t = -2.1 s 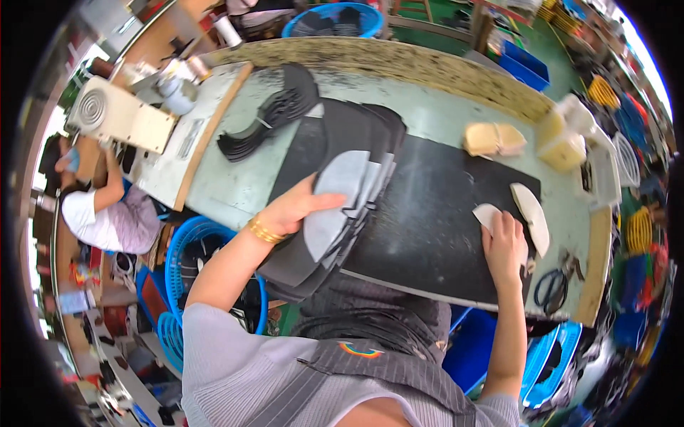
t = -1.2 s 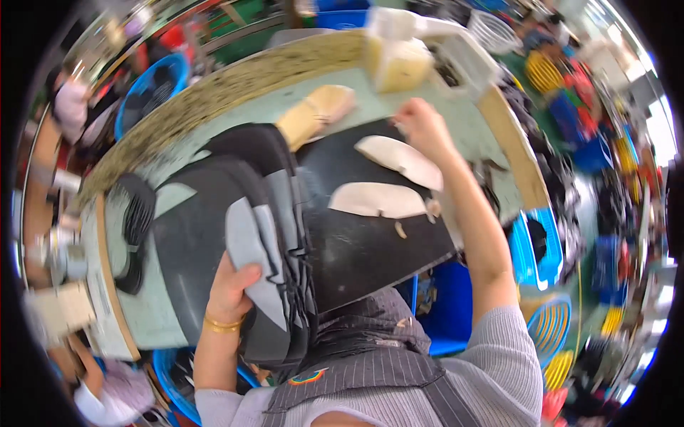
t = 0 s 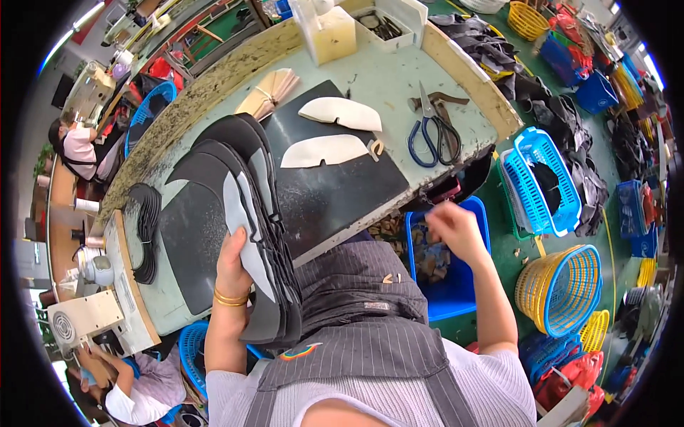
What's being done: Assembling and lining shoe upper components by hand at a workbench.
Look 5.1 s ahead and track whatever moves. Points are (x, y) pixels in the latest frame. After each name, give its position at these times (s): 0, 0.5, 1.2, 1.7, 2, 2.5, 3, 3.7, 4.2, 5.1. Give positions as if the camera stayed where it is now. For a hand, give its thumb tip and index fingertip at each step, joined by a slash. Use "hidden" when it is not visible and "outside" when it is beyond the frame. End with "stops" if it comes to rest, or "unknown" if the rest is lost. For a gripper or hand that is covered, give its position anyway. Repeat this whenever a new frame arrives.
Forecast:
stack of black shoe uppers with grey linings: (248, 224) (238, 231) (258, 220) (316, 211) (356, 197) (385, 225) (582, 169) hidden hidden hidden
bundle of unlined black shoe uppers: (146, 227) (146, 227) (146, 227) (146, 227) (146, 227) (146, 227) (146, 227) (153, 220) (141, 246) (120, 268)
blue-handled scissors: (430, 128) (433, 129) (441, 84) stops
white rubber band: hidden hidden (423, 131) (420, 139) (416, 148) (389, 234) hidden hidden hidden hidden
left hand: (237, 225)/(260, 214) (231, 240)/(241, 222) (251, 232)/(261, 208) (314, 239)/(311, 199) (352, 237)/(325, 191) (399, 230)/(389, 195) (285, 214)/(286, 191) (165, 236)/(143, 222) (153, 251)/(156, 241) (114, 267)/(111, 264)
right hand: (431, 220)/(433, 222) (438, 151)/(443, 130) (431, 127)/(433, 126) (328, 202)/(316, 190) (426, 180)/(414, 117) (416, 250)/(414, 219) (589, 188)/(579, 181) (452, 146)/(450, 144) (160, 264)/(148, 256) (320, 225)/(321, 217)

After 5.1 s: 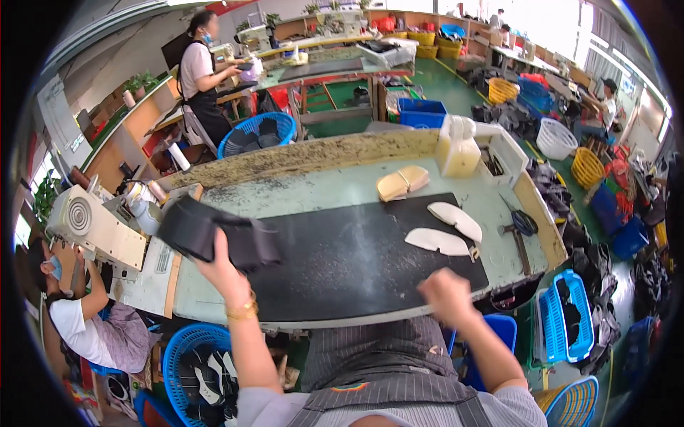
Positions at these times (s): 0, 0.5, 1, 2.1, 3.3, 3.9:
bundle of unlined black shoe uppers: (219, 235) (333, 220) (306, 227) stops
white curved lining piece: (436, 241) (437, 246) (439, 243) (418, 276) (415, 259) (392, 274)
left hand: (217, 230)/(207, 224) (345, 246)/(332, 220) (327, 247)/(327, 223) (412, 284)/(422, 274) (372, 274)/(376, 267) (386, 286)/(391, 276)
right hand: (425, 294)/(428, 288) (430, 258)/(429, 247) (431, 250)/(433, 248) (422, 289)/(424, 275) (388, 280)/(390, 260) (399, 292)/(399, 279)

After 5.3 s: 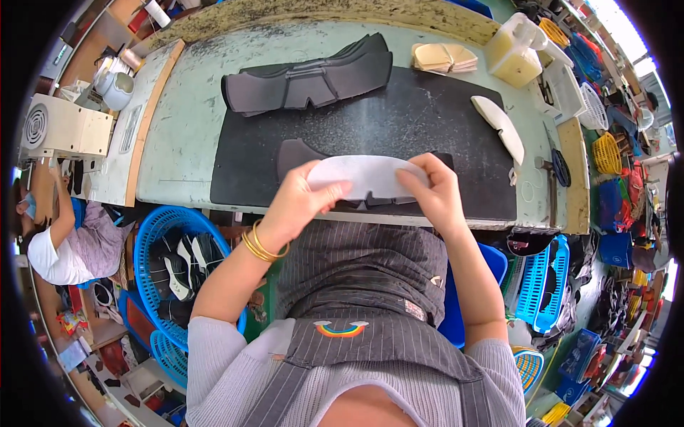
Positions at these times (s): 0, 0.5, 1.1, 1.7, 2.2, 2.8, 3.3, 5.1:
small stack of white and tan lining pieces: (500, 126) (500, 126) (492, 119) (475, 124) (470, 118) stops
left hand: (350, 187)/(347, 184) (330, 188)/(312, 192) (335, 117)/(336, 77) (365, 215)/(381, 188) (375, 211)/(389, 183) (374, 215)/(392, 187) (392, 211)/(393, 176) (413, 196)/(424, 181)
right hand: (405, 175)/(407, 172) (388, 183)/(393, 181) (493, 131)/(507, 113) (474, 137)/(471, 116) (486, 128)/(486, 114) (476, 124)/(478, 130) (457, 132)/(458, 128) (429, 193)/(433, 176)

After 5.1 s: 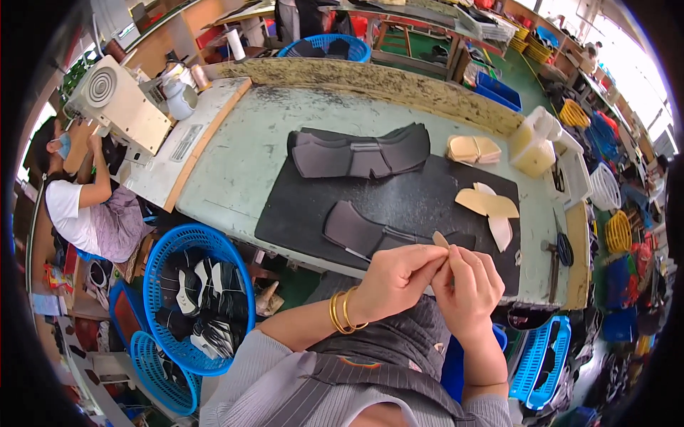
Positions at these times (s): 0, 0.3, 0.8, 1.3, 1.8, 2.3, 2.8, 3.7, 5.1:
white lining piece with tan backing: (440, 241) (444, 242) (444, 246) (449, 281) (435, 278) (395, 249) (398, 249) (363, 248) (363, 248)
white lining piece with tan backing: hidden hidden hidden hidden hidden hidden hidden (472, 225) (448, 271)
left hand: (438, 262)/(447, 251) (446, 264)/(452, 254) (447, 267)/(452, 254) (415, 244)/(419, 254) (425, 287)/(420, 267) (372, 242)/(363, 244) (402, 286)/(408, 260) (439, 255)/(433, 231) (419, 245)/(425, 253)
right hand: (449, 262)/(455, 248) (458, 264)/(462, 253) (452, 265)/(463, 252) (481, 278)/(470, 281) (459, 279)/(462, 275) (425, 253)/(435, 257) (427, 253)/(440, 251) (463, 244)/(459, 221) (476, 260)/(454, 253)

